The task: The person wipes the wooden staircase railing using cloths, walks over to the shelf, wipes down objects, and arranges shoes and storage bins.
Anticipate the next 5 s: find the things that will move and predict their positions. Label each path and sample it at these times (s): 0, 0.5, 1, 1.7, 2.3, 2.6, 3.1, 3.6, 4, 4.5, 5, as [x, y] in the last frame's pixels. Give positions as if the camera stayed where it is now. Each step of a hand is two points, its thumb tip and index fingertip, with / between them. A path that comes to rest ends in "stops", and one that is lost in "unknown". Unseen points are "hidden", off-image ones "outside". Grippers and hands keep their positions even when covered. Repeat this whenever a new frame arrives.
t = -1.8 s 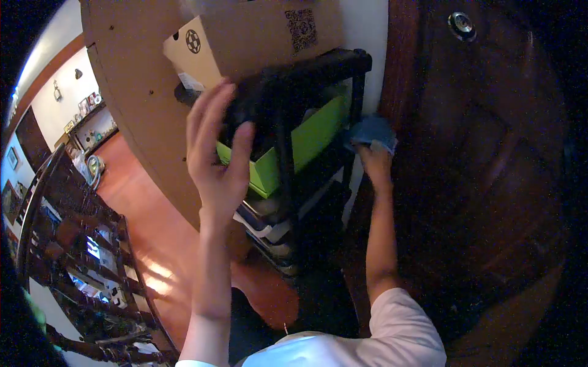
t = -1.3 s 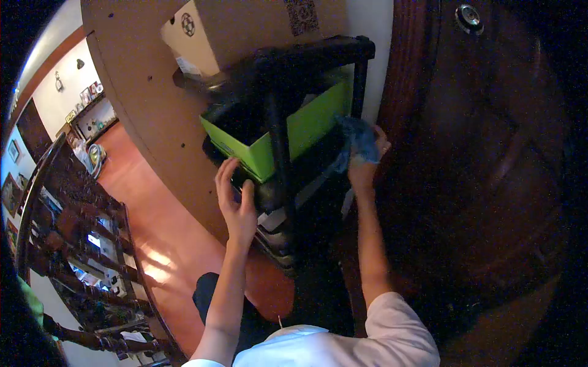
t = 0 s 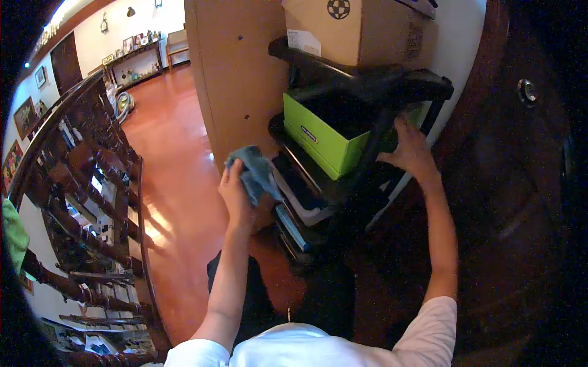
blue cleaning cloth: [254, 172] [287, 134] [306, 125] [289, 113] [287, 114] [283, 61] [292, 118] [305, 137] [313, 150] [321, 163] [307, 162]
green shoebox with dark shoes: [342, 133] [346, 111] [348, 113] [346, 115] [346, 110] [349, 118] [351, 115] [343, 112] [340, 109] [339, 110] [348, 113]
left hand: [245, 163]/[246, 159] [284, 140]/[276, 126] [300, 138]/[298, 134] [287, 105]/[281, 97] [278, 119]/[286, 104] [270, 41]/[272, 33] [297, 109]/[292, 98] [382, 147]/[392, 139] [384, 139]/[394, 130] [313, 160]/[326, 155] [305, 148]/[311, 147]
right hand: [375, 156]/[390, 111] [385, 134]/[408, 102] [387, 127]/[414, 103] [385, 132]/[410, 100] [385, 126]/[411, 94] [382, 132]/[408, 99] [385, 130]/[410, 101] [385, 123]/[411, 122] [387, 118]/[406, 112] [383, 123]/[405, 100] [378, 127]/[401, 94]

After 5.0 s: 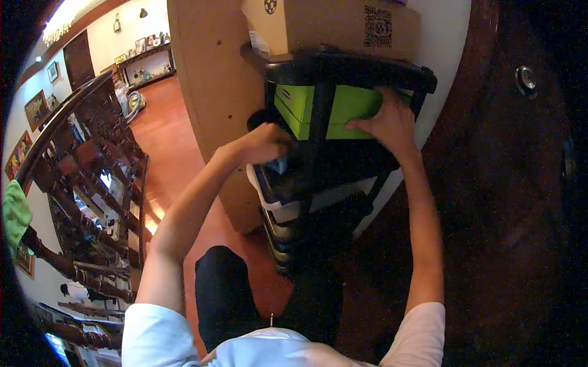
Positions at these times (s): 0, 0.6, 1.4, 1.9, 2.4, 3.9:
blue cleaning cloth: [280, 161] [250, 177] [221, 209] [346, 225] [368, 172] [367, 130]
green shoebox with dark shoes: [329, 112] [321, 122] [293, 124] [305, 124] [197, 156] [175, 185]
left hand: [278, 147]/[285, 146] [244, 144]/[251, 141] [222, 109]/[261, 133] [257, 105]/[268, 122] [118, 186]/[113, 168] [104, 223]/[116, 213]
right hand: [353, 123]/[379, 87] [351, 142]/[380, 103] [234, 203]/[236, 183] [393, 216]/[390, 198] [371, 148]/[376, 130] [301, 115]/[296, 106]

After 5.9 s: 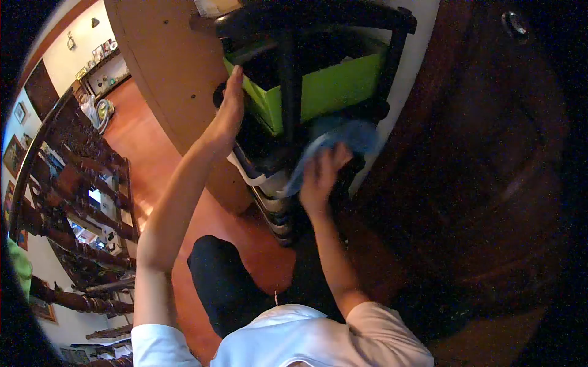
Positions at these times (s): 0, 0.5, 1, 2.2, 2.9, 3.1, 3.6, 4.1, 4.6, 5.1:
blue cleaning cloth: [338, 142] [309, 180] [306, 189] [170, 192] [200, 187] [182, 230] [162, 232] [161, 201] [163, 172] [148, 157]
plastic storage bin with blue lid: [266, 172] [266, 172] [255, 166] [167, 201] [151, 217] [146, 219] [128, 211] [134, 209] [134, 214] [142, 221]
left hand: [248, 67]/[250, 58] [230, 144]/[218, 131] [238, 144]/[248, 141] [152, 253]/[141, 229] [151, 264]/[138, 245] [148, 267]/[134, 247] [135, 271]/[118, 255] [136, 268]/[120, 249] [139, 271]/[124, 251] [136, 281]/[120, 262]
right hand: [308, 157]/[318, 142] [278, 187]/[283, 175] [283, 190]/[287, 197] [148, 198]/[152, 177] [178, 187]/[188, 179] [172, 253]/[170, 233] [163, 262]/[155, 251] [150, 239]/[151, 223] [135, 189]/[146, 182] [121, 154]/[132, 143]

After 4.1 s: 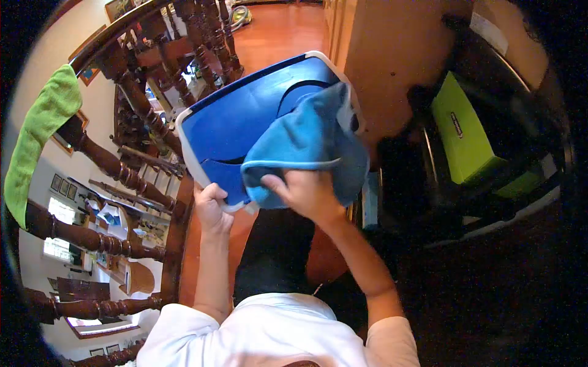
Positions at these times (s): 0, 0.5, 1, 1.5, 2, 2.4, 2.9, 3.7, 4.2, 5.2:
blue cleaning cloth: [308, 147] [331, 122] [328, 95] [350, 185] [389, 188] [426, 253] [436, 201] hidden hidden [393, 255]
plastic storage bin with blue lid: [266, 130] [273, 140] [266, 149] [287, 129] [282, 143] [286, 143] [304, 154] [313, 169] [316, 166] [427, 201]
left hand: [221, 189]/[214, 156] [229, 197]/[224, 164] [214, 203]/[206, 170] [208, 190]/[217, 164] [218, 194]/[225, 172] [213, 191]/[221, 170] [222, 198]/[235, 175] [231, 204]/[248, 178] [231, 196]/[246, 174] [412, 169]/[414, 167]
right hand: [268, 175]/[277, 158] [290, 115]/[299, 115] [301, 70]/[314, 68] [365, 167]/[364, 162] [374, 174]/[381, 166] [445, 242]/[447, 239] [400, 173]/[398, 167] [401, 169]/[400, 162] [408, 179]/[408, 172] [396, 255]/[405, 248]

